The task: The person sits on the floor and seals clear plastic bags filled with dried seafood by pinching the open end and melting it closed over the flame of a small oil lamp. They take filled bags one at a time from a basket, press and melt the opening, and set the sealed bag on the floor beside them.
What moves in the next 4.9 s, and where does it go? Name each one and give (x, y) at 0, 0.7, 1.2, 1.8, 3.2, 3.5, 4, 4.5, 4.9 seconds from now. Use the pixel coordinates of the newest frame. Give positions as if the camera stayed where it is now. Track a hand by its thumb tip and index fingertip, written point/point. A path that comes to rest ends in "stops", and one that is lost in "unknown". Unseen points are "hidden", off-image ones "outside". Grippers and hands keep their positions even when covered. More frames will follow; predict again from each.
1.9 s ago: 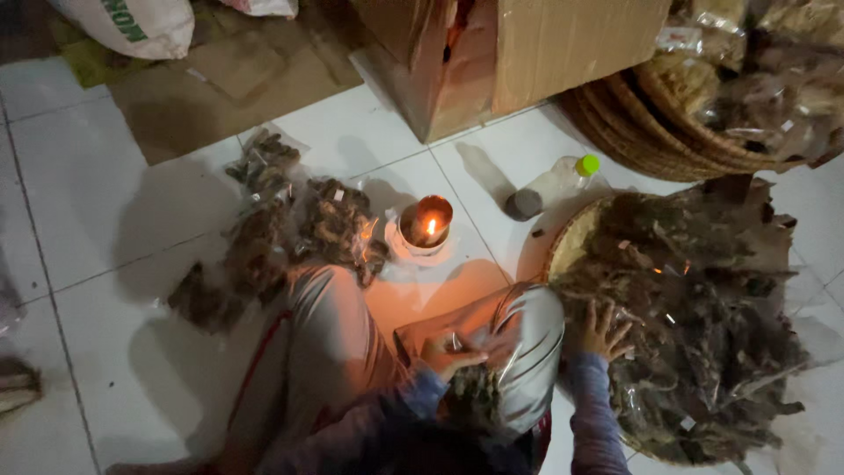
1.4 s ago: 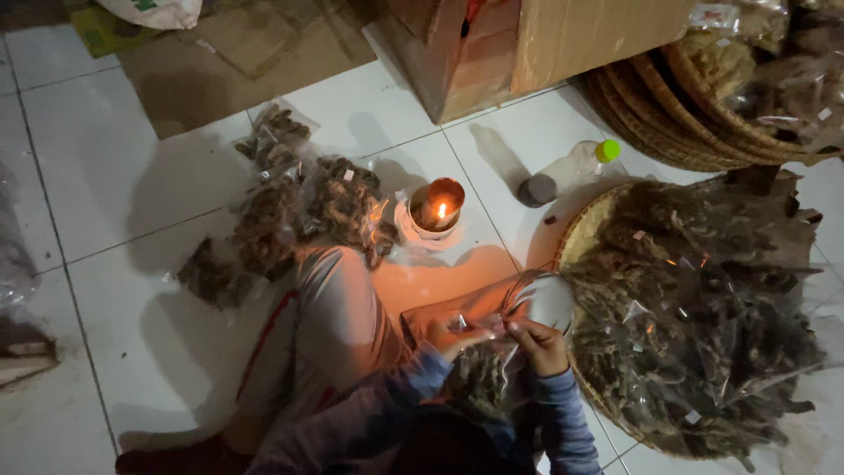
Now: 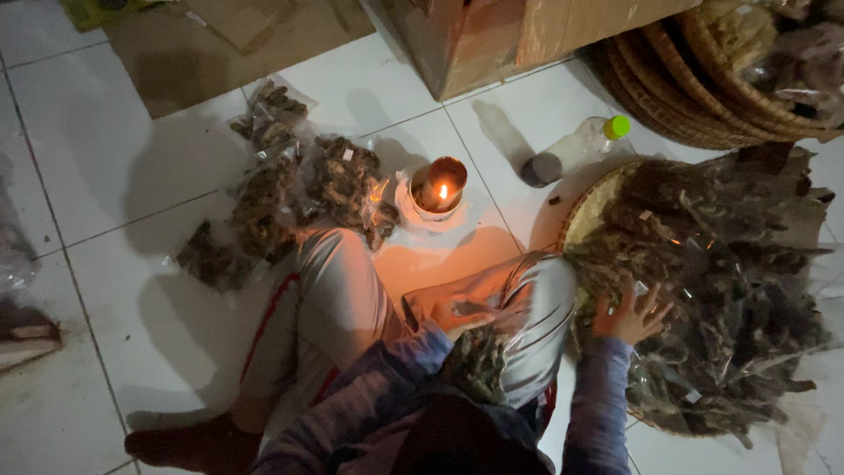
clear plastic bag of dried seafood: (475, 359) (484, 358) (483, 351) (439, 271) (437, 262) (439, 260) (439, 252) stops
left hand: (488, 319)/(485, 308) (487, 323)/(488, 310) (480, 306)/(483, 304) (452, 209)/(451, 205) (445, 211)/(443, 208) (445, 213)/(445, 213) (439, 217)/(438, 213) (429, 219)/(431, 217) (424, 220)/(428, 218)
right hand: (599, 296)/(622, 277) (509, 322)/(503, 311) (498, 310)/(494, 304) (453, 210)/(450, 213) stops

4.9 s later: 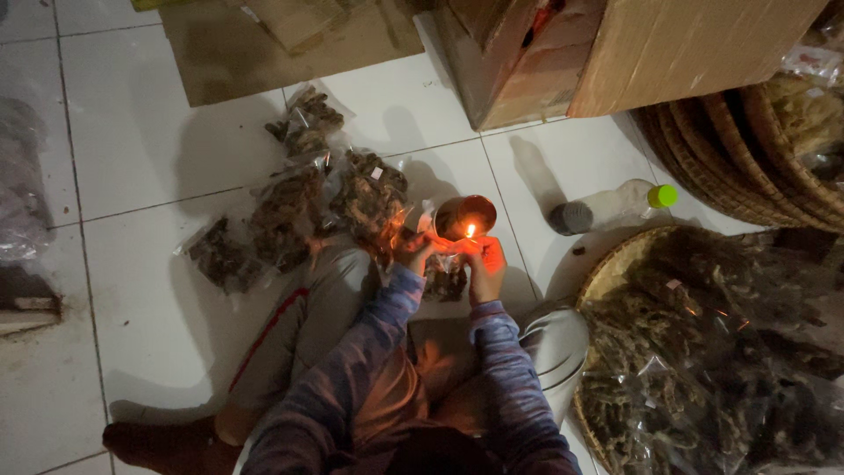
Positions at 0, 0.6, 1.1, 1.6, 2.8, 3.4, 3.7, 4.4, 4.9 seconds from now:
left hand: (440, 242)/(444, 241) (432, 240)/(437, 242) (428, 241)/(432, 242) (423, 245)/(426, 244) (440, 232)/(445, 234) (444, 238)/(451, 245) (456, 257)/(456, 259) (462, 259)/(463, 249) (460, 244)/(456, 241)
right hand: (469, 244)/(471, 245) (469, 241)/(469, 243) (468, 244)/(467, 248) (468, 242)/(464, 245) (486, 244)/(484, 244) (482, 258)/(489, 241) (474, 272)/(471, 261) (492, 252)/(486, 251) (488, 247)/(483, 246)

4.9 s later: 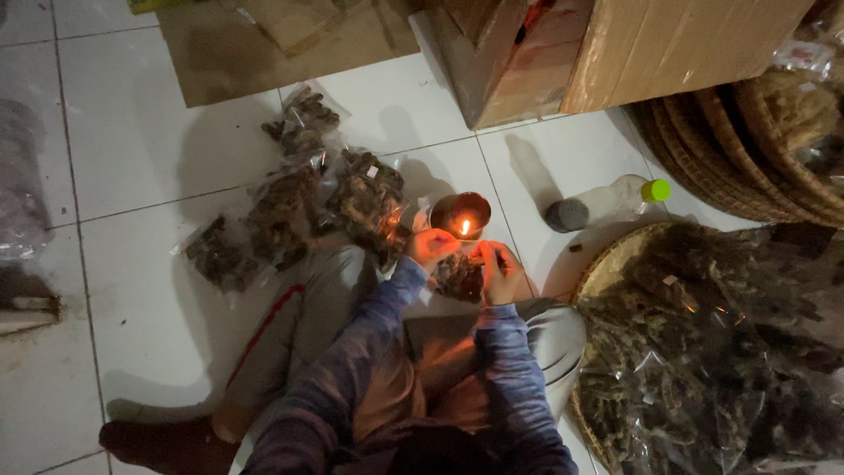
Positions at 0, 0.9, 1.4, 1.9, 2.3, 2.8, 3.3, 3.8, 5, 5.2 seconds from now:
right hand: (486, 245)/(481, 245) (487, 243)/(481, 241) (493, 242)/(486, 241) (498, 243)/(491, 244) (502, 245)/(495, 248) (507, 247)/(499, 250) (511, 250)/(504, 254) (515, 253)/(508, 257) (522, 261)/(514, 264) (521, 259)/(516, 260)

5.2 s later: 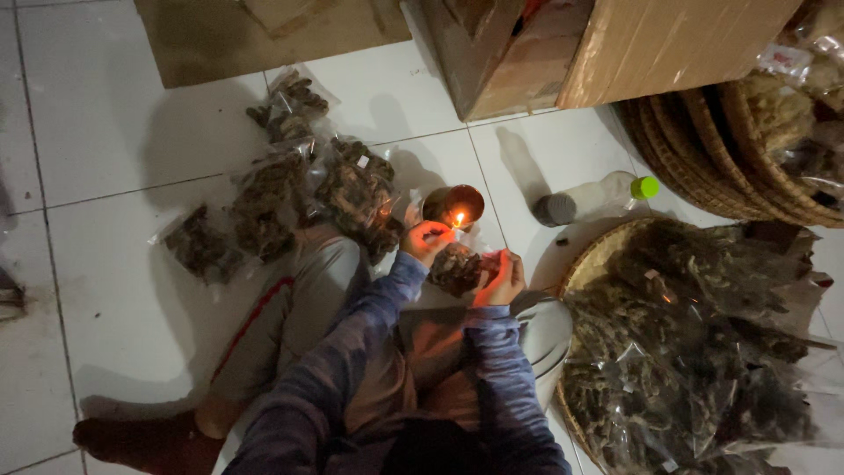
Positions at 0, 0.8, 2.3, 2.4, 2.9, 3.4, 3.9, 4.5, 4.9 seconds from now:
clear plastic bag of dried seafood: (460, 268) (408, 242) (244, 205) stops
clear plastic bag of dried seafood: hidden hidden (474, 317) (482, 315) (472, 277) (453, 285) (444, 300) (452, 266) (447, 264)
left hand: (450, 236)/(446, 234) (383, 220)/(379, 210) (459, 319)/(478, 274) (458, 320)/(474, 282) (457, 296)/(459, 264) (439, 296)/(449, 266) (433, 279)/(449, 266) (442, 286)/(445, 244) (448, 278)/(449, 249)
right hand: (507, 252)/(503, 253) (604, 338)/(601, 330) (526, 317)/(522, 315) (534, 317)/(540, 311) (514, 292)/(497, 249) (458, 308)/(454, 288) (465, 298)/(464, 278) (449, 280)/(458, 249) (461, 276)/(464, 259)

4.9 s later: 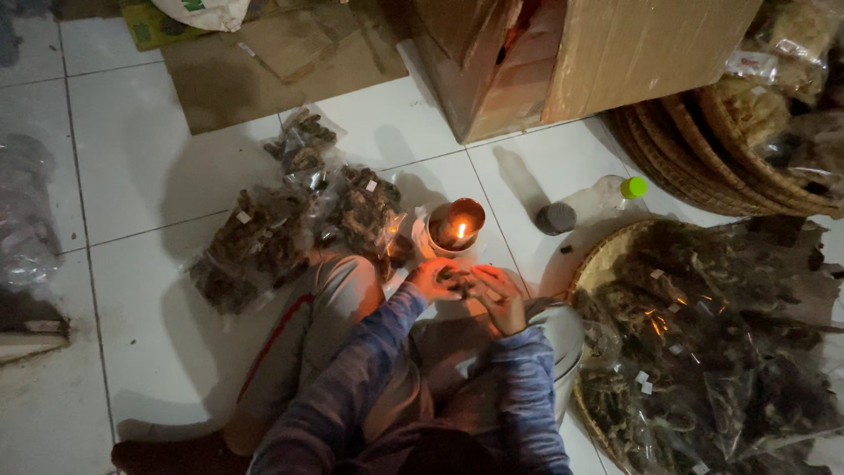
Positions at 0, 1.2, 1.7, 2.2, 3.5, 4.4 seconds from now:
clear plastic bag of dried seafood: (458, 281) (466, 289) (474, 293) (474, 293) (510, 339) (479, 301)
left hand: (460, 296)/(458, 267) (459, 318)/(455, 274) (466, 322)/(468, 276) (473, 322)/(471, 278) (480, 358)/(487, 324) (444, 278)/(471, 279)
right hand: (472, 291)/(474, 274) (514, 271)/(512, 266) (523, 293)/(528, 286) (542, 273)/(542, 266) (564, 318)/(558, 308) (531, 278)/(516, 269)

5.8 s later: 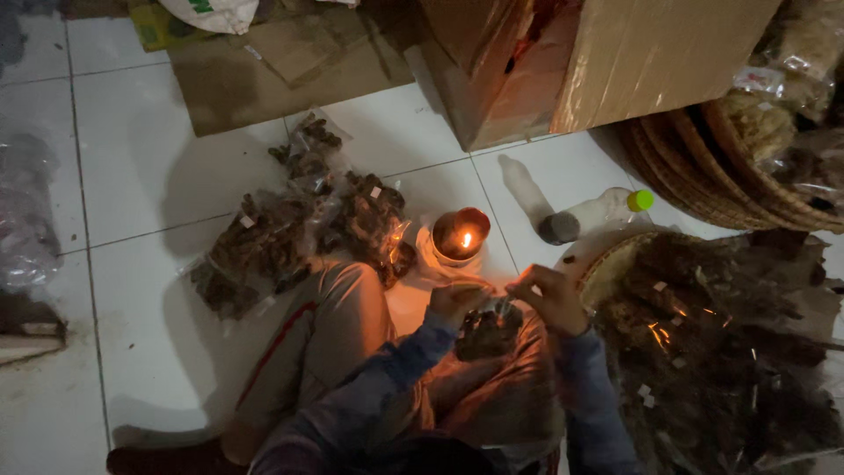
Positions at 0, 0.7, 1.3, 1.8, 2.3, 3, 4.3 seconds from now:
clear plastic bag of dried seafood: (487, 326) (479, 335) (481, 335) (478, 332) (472, 333) (443, 302) (442, 290)
left hand: (482, 292)/(485, 289) (462, 286)/(472, 287) (462, 286)/(472, 289) (482, 292)/(483, 282) (463, 278)/(467, 275) (458, 256)/(455, 252) (441, 262)/(441, 259)
right hand: (514, 293)/(515, 294) (518, 297)/(530, 301) (527, 294)/(521, 290) (523, 293)/(515, 291) (489, 287)/(484, 284) (467, 262)/(464, 264) (467, 261)/(462, 261)

